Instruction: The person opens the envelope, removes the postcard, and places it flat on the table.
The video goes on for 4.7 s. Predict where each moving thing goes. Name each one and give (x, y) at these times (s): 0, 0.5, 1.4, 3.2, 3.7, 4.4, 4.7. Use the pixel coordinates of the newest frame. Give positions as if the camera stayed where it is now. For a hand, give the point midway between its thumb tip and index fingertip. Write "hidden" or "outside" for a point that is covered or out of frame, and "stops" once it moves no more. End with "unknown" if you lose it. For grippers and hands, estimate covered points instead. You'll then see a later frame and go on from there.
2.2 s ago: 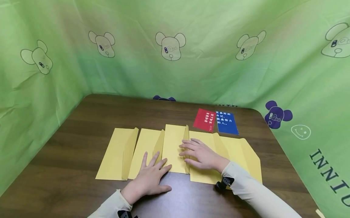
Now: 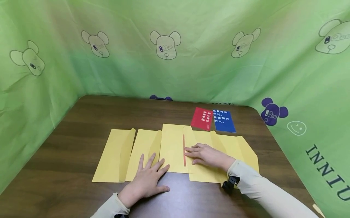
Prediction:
right hand: (197, 159) (197, 160) (198, 159) (199, 142) (198, 143) (201, 142) (204, 142)

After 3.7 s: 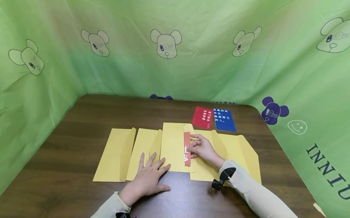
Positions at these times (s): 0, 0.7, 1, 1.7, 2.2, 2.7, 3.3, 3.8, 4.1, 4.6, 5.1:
orange postcard with white characters: (187, 149) (189, 148) (190, 148) (195, 146) (199, 145) (198, 138) (190, 124) (184, 114) (181, 112) (181, 114) (180, 115)
right hand: (198, 142) (202, 141) (205, 141) (212, 139) (217, 138) (217, 132) (211, 118) (204, 110) (201, 110) stops

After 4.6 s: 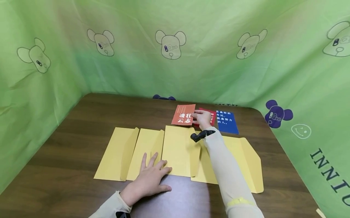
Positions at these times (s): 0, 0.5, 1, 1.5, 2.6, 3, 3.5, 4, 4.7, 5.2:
left hand: (181, 178) (179, 172) (151, 163) (151, 165) unknown
right hand: (202, 112) (203, 110) (203, 110) (190, 116) (160, 166) (169, 168) (174, 167) (174, 168) (171, 166) (171, 166)

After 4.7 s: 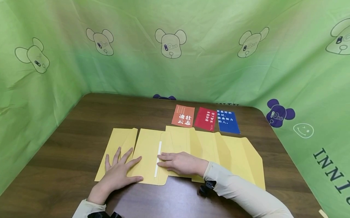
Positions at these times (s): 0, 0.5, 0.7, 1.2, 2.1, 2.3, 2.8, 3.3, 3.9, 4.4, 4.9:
right hand: (171, 167) (172, 167) (172, 167) (172, 167) (172, 168) (172, 167) (173, 153) (173, 154) (172, 153) stops

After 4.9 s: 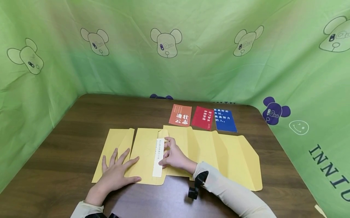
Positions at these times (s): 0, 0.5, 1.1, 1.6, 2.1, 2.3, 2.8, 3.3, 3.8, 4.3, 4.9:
white and green postcard: (159, 157) (159, 156) (164, 155) (168, 155) (171, 155) (171, 154) (174, 150) (173, 146) (168, 135) (162, 123) (158, 114)
right hand: (171, 150) (172, 150) (179, 148) (184, 147) (188, 146) (188, 146) (192, 143) (192, 138) (187, 128) (182, 120) (178, 112)

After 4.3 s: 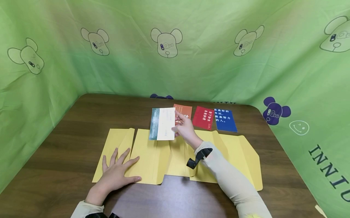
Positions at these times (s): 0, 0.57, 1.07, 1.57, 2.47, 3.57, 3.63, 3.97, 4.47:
white and green postcard: (162, 124) (159, 114) (158, 109) (158, 115) stops
right hand: (183, 120) (178, 112) (177, 109) (177, 112) (179, 110) (157, 122) (154, 124) (141, 139) (126, 161)

